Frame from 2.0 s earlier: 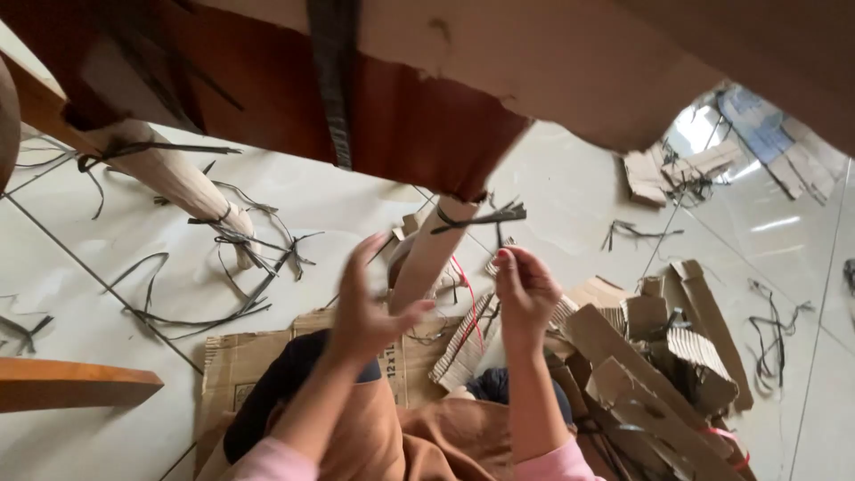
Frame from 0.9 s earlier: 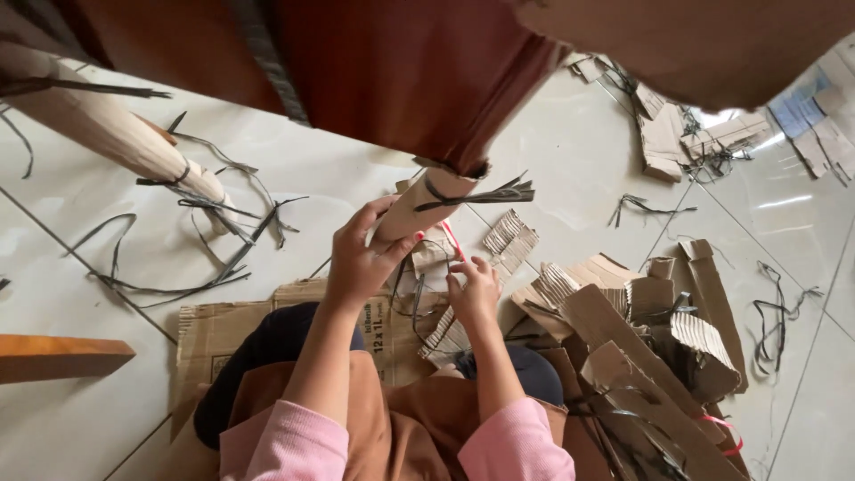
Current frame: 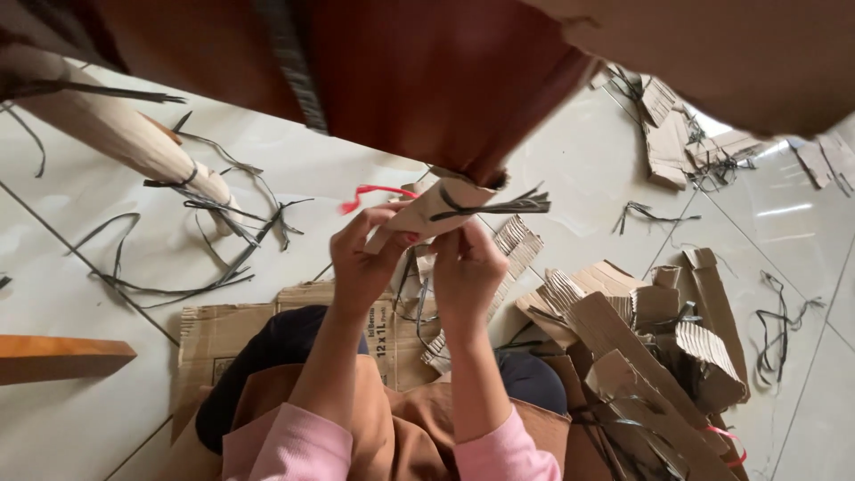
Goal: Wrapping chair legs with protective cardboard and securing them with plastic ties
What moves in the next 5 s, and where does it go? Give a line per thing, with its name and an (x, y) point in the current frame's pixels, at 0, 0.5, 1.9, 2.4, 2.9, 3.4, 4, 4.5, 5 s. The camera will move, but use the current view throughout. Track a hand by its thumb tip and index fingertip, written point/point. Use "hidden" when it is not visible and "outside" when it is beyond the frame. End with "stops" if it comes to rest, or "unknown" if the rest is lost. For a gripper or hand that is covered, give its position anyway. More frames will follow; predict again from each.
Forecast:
red plastic tie: (394, 192) (381, 228) (445, 245) (429, 257) (434, 248) (431, 247) (426, 219) (452, 227) (437, 235)
left hand: (421, 232)/(404, 224) (411, 209)/(419, 198) (433, 251)/(440, 237) (432, 253)/(432, 251) (429, 261)/(427, 265) (406, 250)/(410, 257) (378, 214)/(370, 221) (430, 237)/(419, 235) (437, 239)/(439, 234)
right hand: (457, 228)/(438, 229) (442, 257)/(428, 229) (428, 271)/(418, 276) (436, 257)/(434, 250) (445, 263)/(442, 248) (465, 247)/(438, 251) (470, 206)/(454, 211) (483, 225)/(461, 229) (431, 269)/(437, 270)

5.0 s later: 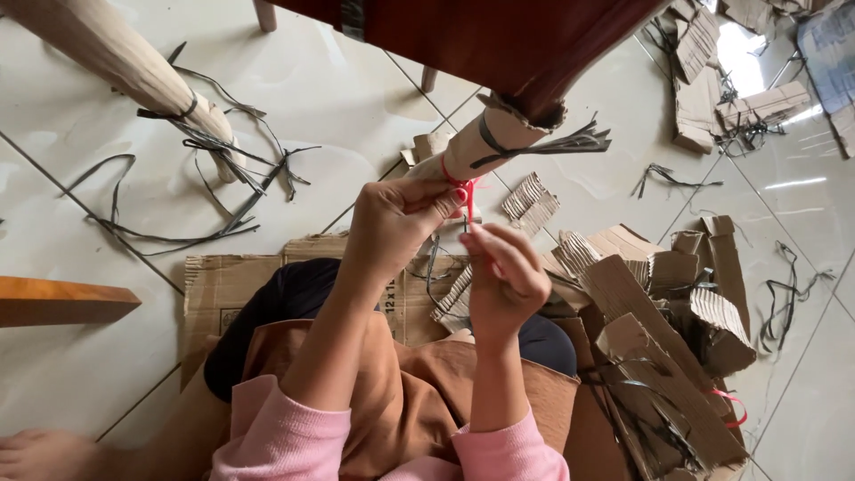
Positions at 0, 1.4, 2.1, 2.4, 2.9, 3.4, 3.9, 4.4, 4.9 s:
black plastic tie: (432, 266) (432, 266) (432, 266) (432, 266) (432, 266) (432, 266) (430, 284) (444, 269) (437, 256)
left hand: (468, 195)/(469, 190) (445, 201)/(454, 194) (447, 192)/(462, 189) (451, 203)/(455, 189) (443, 191)/(437, 169) (412, 296)/(411, 281) (416, 292)/(419, 277) (418, 258)/(415, 276) (372, 240)/(372, 263)
right hand: (457, 228)/(466, 228) (458, 198)/(468, 188) (477, 191)/(482, 183) (468, 196)/(478, 186) (489, 195)/(494, 190) (425, 305)/(440, 298) (419, 300)/(423, 295) (456, 257)/(452, 260) (473, 255)/(473, 254)

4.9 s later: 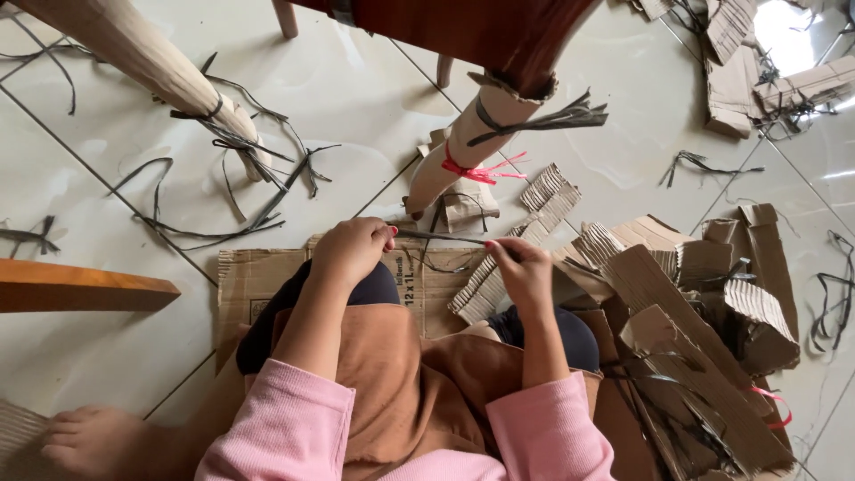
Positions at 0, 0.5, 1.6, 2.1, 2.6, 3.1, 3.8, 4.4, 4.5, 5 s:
black plastic tie: (441, 237) (447, 172) (395, 173) (406, 182) (408, 177) (426, 175) (430, 195) (414, 225) (412, 218) (420, 202)
left hand: (386, 230)/(388, 252) (395, 166)/(417, 170) (410, 201)/(416, 207) (425, 223)/(428, 228) (432, 227)/(431, 228) (437, 185)/(434, 195) (442, 194)/(435, 187) (447, 198)/(436, 189) (447, 199)/(439, 190) (434, 193)/(436, 186)
right hand: (487, 243)/(487, 242) (505, 180)/(497, 167) (426, 180)/(442, 196) (438, 190)/(434, 200) (427, 191)/(425, 197) (433, 197)/(434, 185) (461, 227)/(456, 216) (435, 225)/(434, 222) (450, 214)/(462, 192) (438, 203)/(443, 197)

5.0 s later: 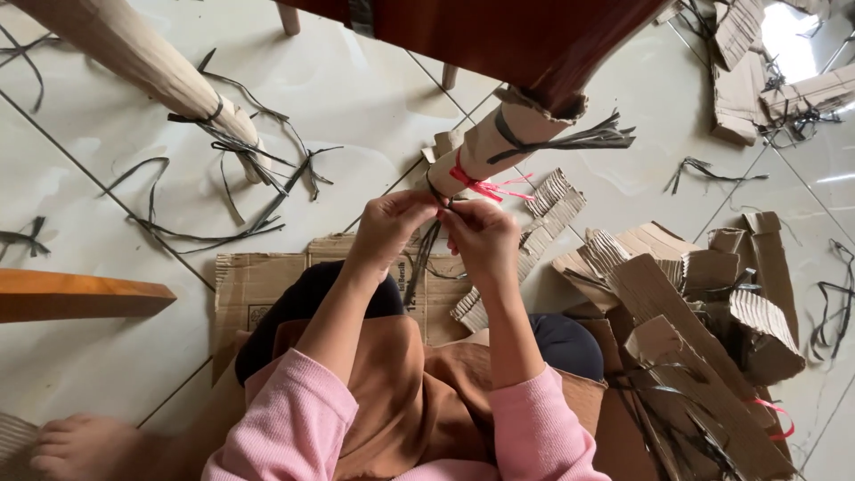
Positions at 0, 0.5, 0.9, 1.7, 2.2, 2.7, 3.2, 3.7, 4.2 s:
black plastic tie: (434, 227) (433, 212) (437, 207) (437, 200) (435, 198) (432, 192) (418, 182) (416, 187) (410, 189)
left hand: (440, 205)/(442, 197) (438, 209)/(434, 212) (432, 214)/(432, 194) (422, 202)/(424, 197) (417, 193)/(427, 218) (404, 173)/(391, 216) (383, 179)/(363, 184) (344, 154)/(364, 178) (337, 203)/(341, 180)
right hand: (444, 214)/(449, 208) (439, 208)/(443, 197) (444, 209)/(462, 192) (453, 209)/(456, 203) (460, 207)/(449, 201) (459, 201)/(450, 194) (473, 201)/(455, 204) (457, 229)/(451, 240) (442, 193)/(459, 215)

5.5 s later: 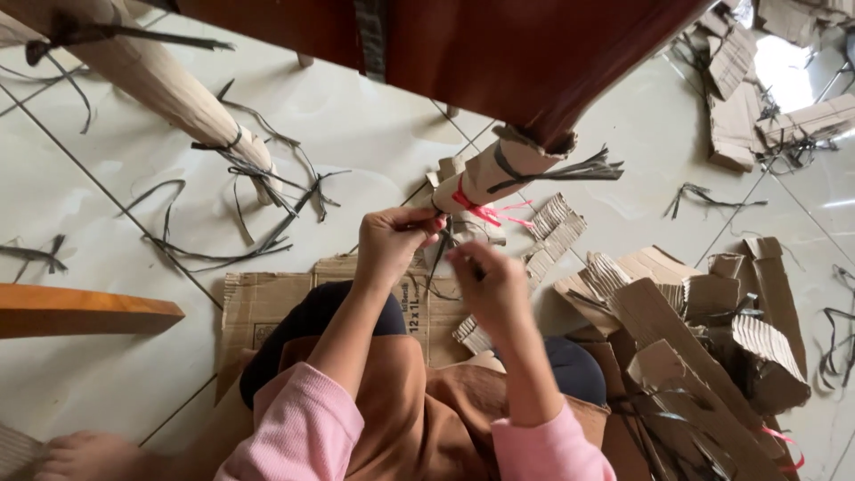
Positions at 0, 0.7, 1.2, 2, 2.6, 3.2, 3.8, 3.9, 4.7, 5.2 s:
thin black plastic tie: (436, 291) (436, 291) (436, 291) (436, 291) (436, 291) (436, 291) (447, 291) (443, 287) (432, 287) (450, 274)
left hand: (445, 225)/(437, 210) (454, 225)/(446, 215) (445, 230)/(441, 216) (438, 230)/(437, 213) (435, 218)/(433, 206) (429, 204)/(422, 199) (443, 291)/(443, 286) (438, 289)/(442, 285) (419, 233)/(428, 234) (461, 269)/(459, 261)
right hand: (451, 256)/(450, 255) (452, 231)/(451, 223) (447, 228)/(454, 221) (439, 223)/(450, 222) (444, 241)/(443, 237) (471, 218)/(467, 219) (441, 298)/(445, 282) (432, 293)/(432, 270) (448, 327)/(445, 321) (441, 290)/(442, 262)

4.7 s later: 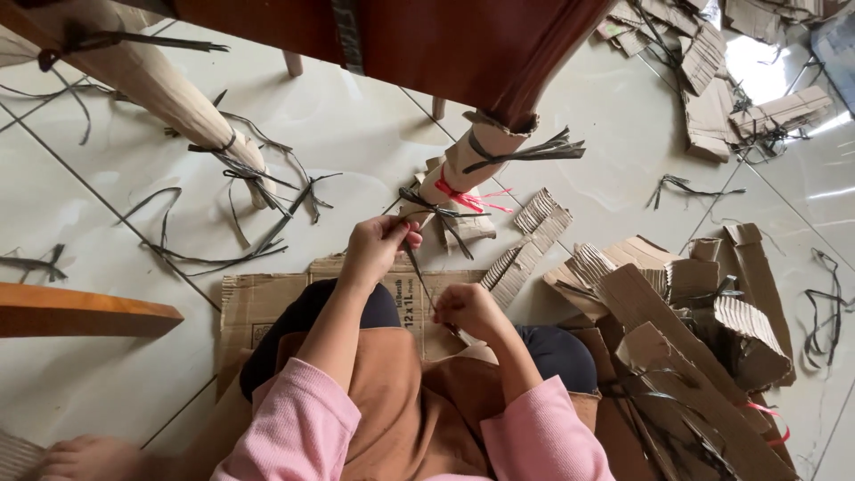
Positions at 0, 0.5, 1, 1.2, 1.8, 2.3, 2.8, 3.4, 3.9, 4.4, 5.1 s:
thin black plastic tie: (421, 278) (438, 263) (423, 279) (423, 287) (429, 273) (442, 222) (383, 187) (407, 229) (419, 244) (421, 244) (409, 245)
left hand: (407, 226)/(415, 227) (450, 261)/(447, 253) (406, 220)/(421, 233) (405, 220)/(419, 236) (391, 264)/(400, 264) (392, 229)/(394, 222) (417, 182)/(424, 184) (411, 234)/(411, 233) (424, 237)/(420, 232) (428, 242)/(423, 236) (418, 237)/(411, 232)
right hand: (439, 319)/(437, 313) (430, 280)/(430, 253) (434, 305)/(431, 312) (444, 306)/(437, 294) (462, 283)/(455, 277) (501, 237)/(503, 236) (444, 214)/(439, 201) (434, 219)/(435, 217) (414, 259)/(419, 254) (420, 259)/(431, 264) (414, 239)/(422, 233)

